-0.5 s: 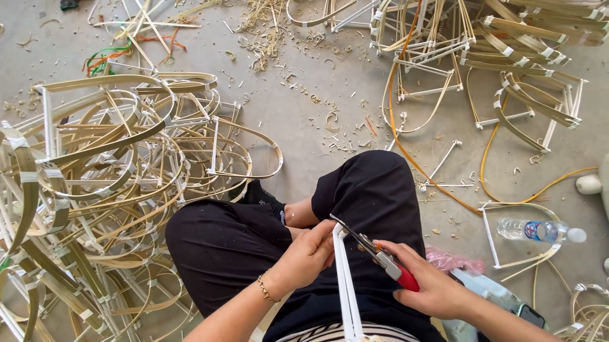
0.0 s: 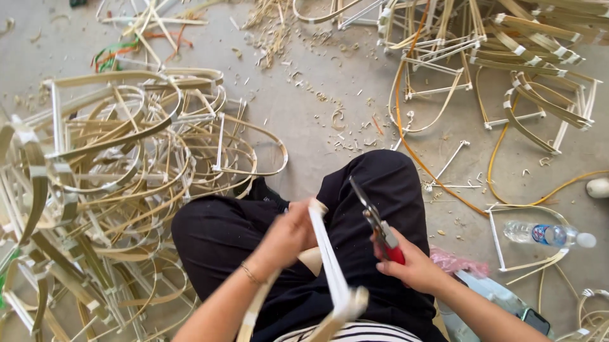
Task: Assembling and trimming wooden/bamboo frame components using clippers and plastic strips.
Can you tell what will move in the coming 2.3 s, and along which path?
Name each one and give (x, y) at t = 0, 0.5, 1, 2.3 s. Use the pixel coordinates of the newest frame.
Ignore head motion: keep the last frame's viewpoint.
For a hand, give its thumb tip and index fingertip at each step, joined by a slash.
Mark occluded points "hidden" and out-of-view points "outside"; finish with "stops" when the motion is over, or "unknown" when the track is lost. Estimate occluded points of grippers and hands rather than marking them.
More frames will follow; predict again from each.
red-handled pruning clippers: (379, 227) (328, 193) (382, 229) (384, 253)
bamboo frame with white strips: (330, 266) (290, 278) (335, 283) (346, 282)
left hand: (310, 214)/(317, 207) (271, 243)/(277, 215) (320, 236)/(322, 243) (332, 227)/(330, 249)
right hand: (379, 266)/(374, 242) (319, 238)/(314, 213) (386, 268)/(377, 220) (401, 298)/(374, 234)

